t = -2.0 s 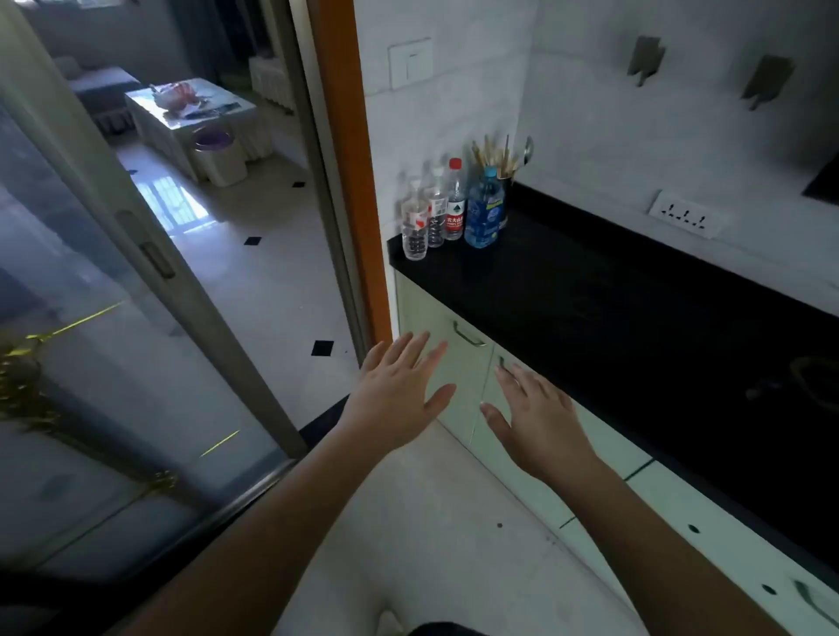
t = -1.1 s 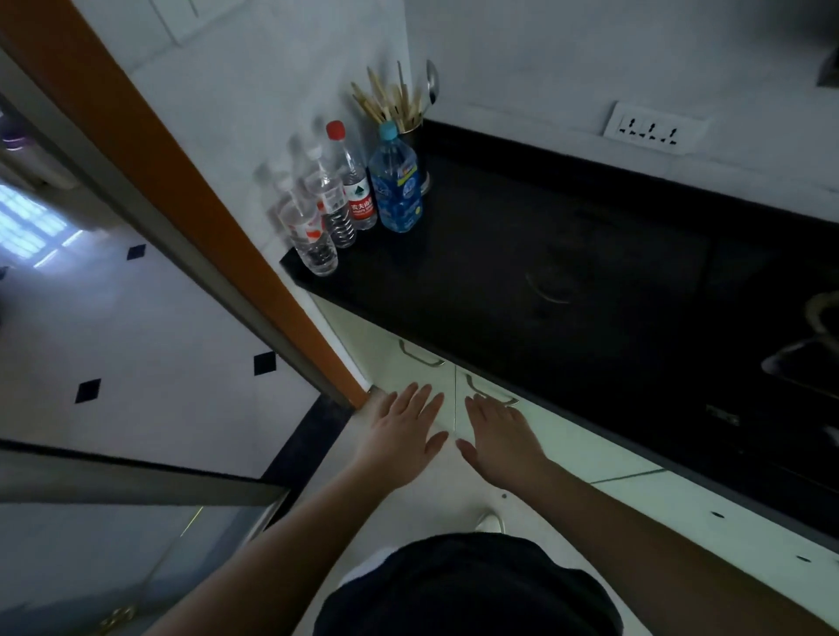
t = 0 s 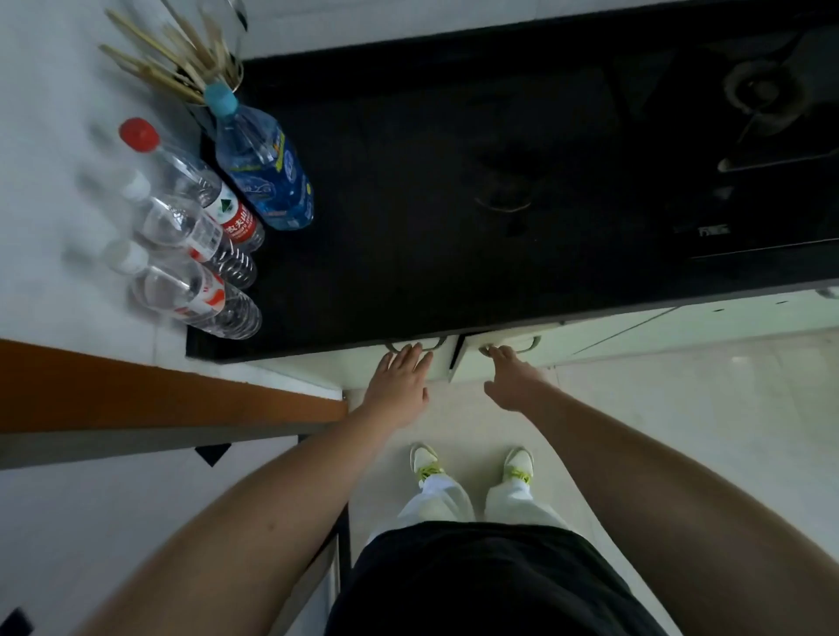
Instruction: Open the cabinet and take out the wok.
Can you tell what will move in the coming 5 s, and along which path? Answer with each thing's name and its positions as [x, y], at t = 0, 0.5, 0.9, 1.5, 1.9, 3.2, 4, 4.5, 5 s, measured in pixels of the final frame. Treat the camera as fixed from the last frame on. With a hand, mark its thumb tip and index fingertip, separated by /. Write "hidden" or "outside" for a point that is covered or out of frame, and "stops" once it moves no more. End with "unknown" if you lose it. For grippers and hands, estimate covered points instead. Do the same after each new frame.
pale green cabinet door: [367, 367] [363, 374] [341, 394] [341, 393] [335, 389] [292, 428] [282, 421] stops
pale green cabinet door: [551, 345] [565, 367] [603, 396] [644, 410] [650, 411] [672, 417] stops
left hand: [425, 383]/[428, 346] [451, 406]/[435, 383] [440, 449]/[416, 438] [434, 456]/[396, 449] [435, 452]/[387, 445] [251, 633]/[251, 593] [515, 481]/[492, 430] [536, 404]/[521, 360] [529, 356]/[521, 322]
right hand: [493, 382]/[490, 348] [495, 420]/[518, 406] [611, 501]/[624, 490] [750, 554]/[737, 499] [733, 561]/[726, 515] [461, 586]/[462, 523] [553, 474]/[580, 417] [554, 380]/[576, 345] [546, 340]/[563, 310]

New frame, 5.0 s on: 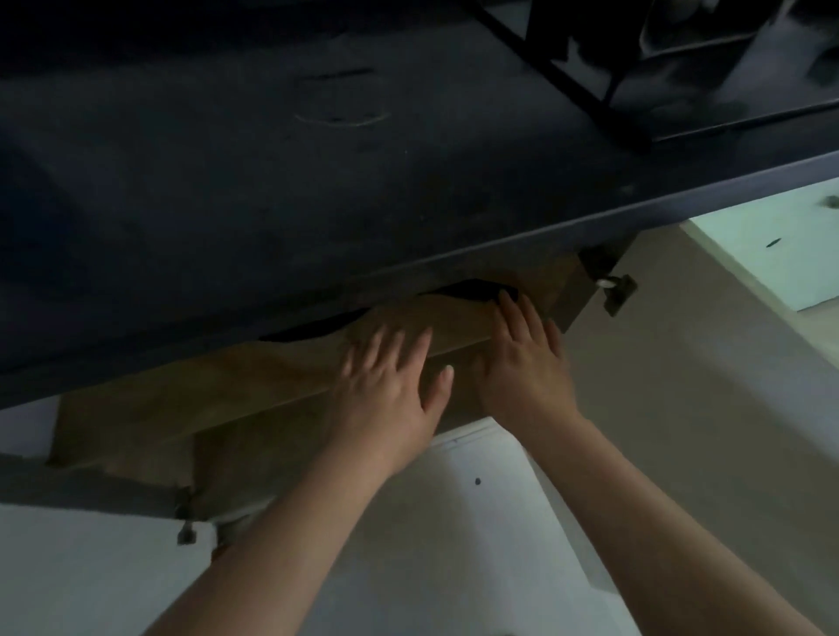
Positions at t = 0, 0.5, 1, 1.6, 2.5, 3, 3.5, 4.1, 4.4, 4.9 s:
black wok with long handle: [315, 327] [315, 327] [322, 328] [322, 338] [341, 347] [332, 376] outside hidden hidden hidden
left hand: [448, 366]/[427, 319] [428, 348]/[419, 300] [391, 338]/[389, 334] [391, 358]/[398, 372] [412, 417]/[391, 442] [415, 505]/[385, 520] outside unknown
right hand: [478, 344]/[493, 290] [456, 300]/[464, 260] [419, 333]/[434, 312] [369, 426]/[363, 424] [374, 519]/[390, 517] [362, 625]/[388, 624] outside unknown

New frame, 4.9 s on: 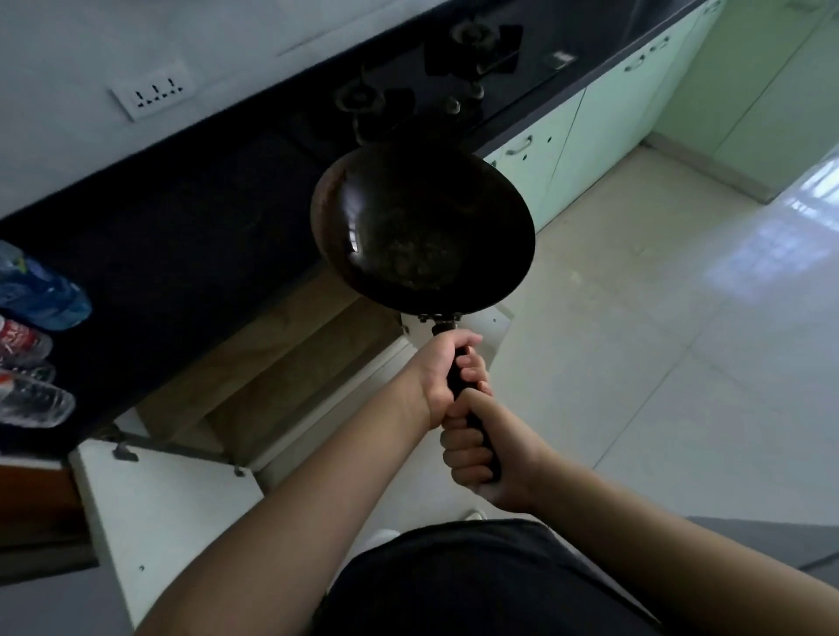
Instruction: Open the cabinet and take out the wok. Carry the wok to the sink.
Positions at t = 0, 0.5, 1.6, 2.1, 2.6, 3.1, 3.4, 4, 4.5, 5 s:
black wok with long handle: [423, 228] [463, 158] outside outside [820, 56] outside outside outside outside outside
left hand: [485, 343]/[459, 359] [506, 273]/[483, 282] [804, 239]/[794, 233] [822, 191]/[813, 183] [813, 124]/[802, 117] outside outside outside outside outside
right hand: [444, 416]/[468, 423] [464, 330]/[487, 331] [751, 256]/[779, 259] [784, 199]/[810, 202] [785, 127]/[809, 122] outside outside outside outside outside

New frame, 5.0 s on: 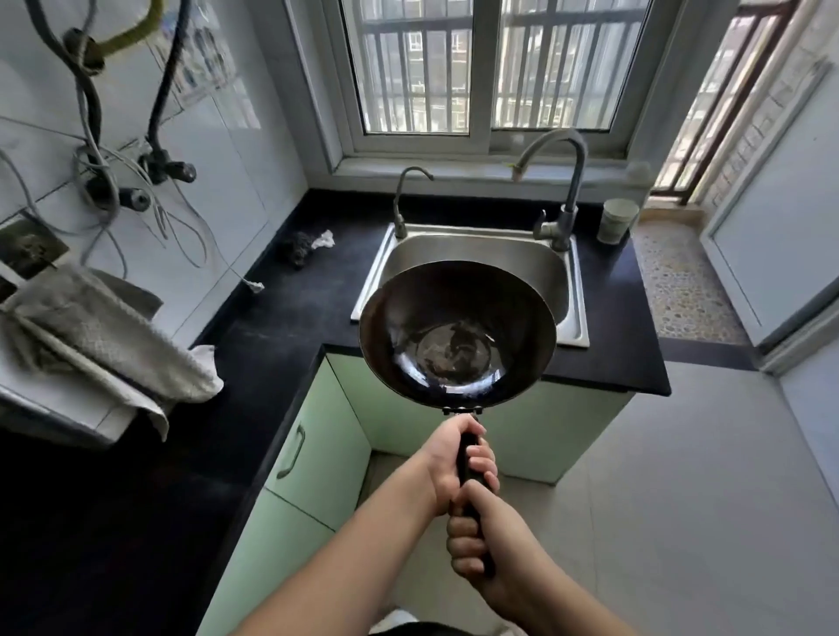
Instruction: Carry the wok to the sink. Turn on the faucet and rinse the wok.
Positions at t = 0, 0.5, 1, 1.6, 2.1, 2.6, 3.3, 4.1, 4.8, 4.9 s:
black wok with long handle: [458, 333] [430, 251] [447, 247] [476, 253] [474, 267] [472, 270] [469, 268] [460, 267] [453, 270] [453, 270]
left hand: [490, 437]/[475, 443] [454, 319]/[440, 319] [468, 304]/[455, 295] [491, 299]/[479, 291] [474, 316]/[468, 303] [466, 314]/[465, 315] [457, 320]/[454, 319] [448, 317]/[451, 320] [436, 328]/[441, 327] [435, 328]/[440, 327]
right hand: [455, 503]/[466, 510] [422, 347]/[429, 345] [436, 311]/[442, 306] [464, 295]/[473, 291] [458, 297]/[467, 324] [545, 229]/[549, 213] [535, 235]/[534, 219] [447, 320]/[444, 334] [426, 312]/[424, 322] [426, 313]/[426, 323]

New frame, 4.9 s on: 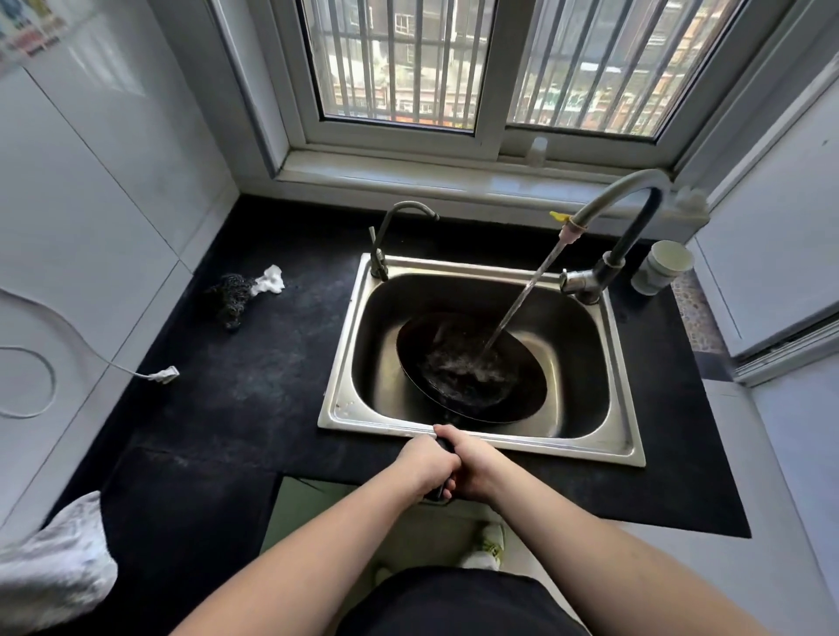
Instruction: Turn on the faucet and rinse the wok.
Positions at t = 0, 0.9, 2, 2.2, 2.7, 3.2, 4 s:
black wok with long handle: [472, 367] [477, 354] [457, 359] [456, 365] [473, 351] [483, 339] [476, 361]
left hand: [450, 464]/[460, 467] [439, 489]/[442, 480] [426, 485]/[433, 487] [433, 477]/[439, 480] [442, 490]/[441, 487] [432, 499]/[429, 489] [431, 481]/[433, 480]
right hand: [433, 432]/[436, 456] [419, 457]/[418, 474] [413, 452]/[411, 468] [416, 442]/[410, 457] [421, 458]/[403, 473] [406, 459]/[404, 475] [415, 448]/[404, 467]

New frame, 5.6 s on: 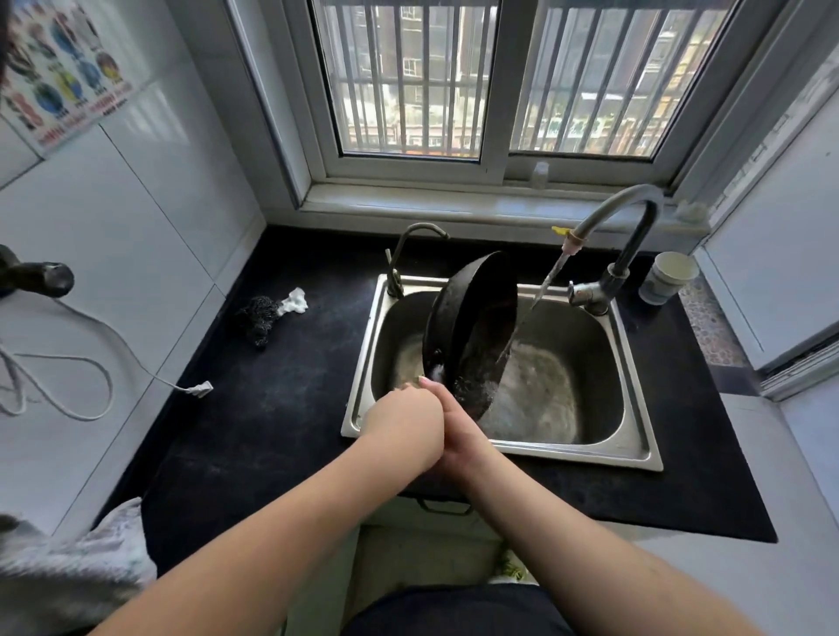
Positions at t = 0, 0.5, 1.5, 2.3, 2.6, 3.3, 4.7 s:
black wok with long handle: [471, 334] [501, 332] [491, 339] [488, 346] [471, 350] [498, 342] [502, 341]
left hand: [417, 471]/[404, 442] [446, 464]/[438, 451] [462, 461]/[469, 463] [458, 478]/[458, 478] [456, 490]/[453, 484] [456, 485]/[458, 481] [473, 490]/[475, 492]
right hand: [417, 384]/[399, 401] [420, 429]/[409, 441] [432, 426]/[437, 447] [430, 447]/[415, 456] [426, 461]/[413, 469] [435, 456]/[420, 461] [448, 472]/[441, 472]

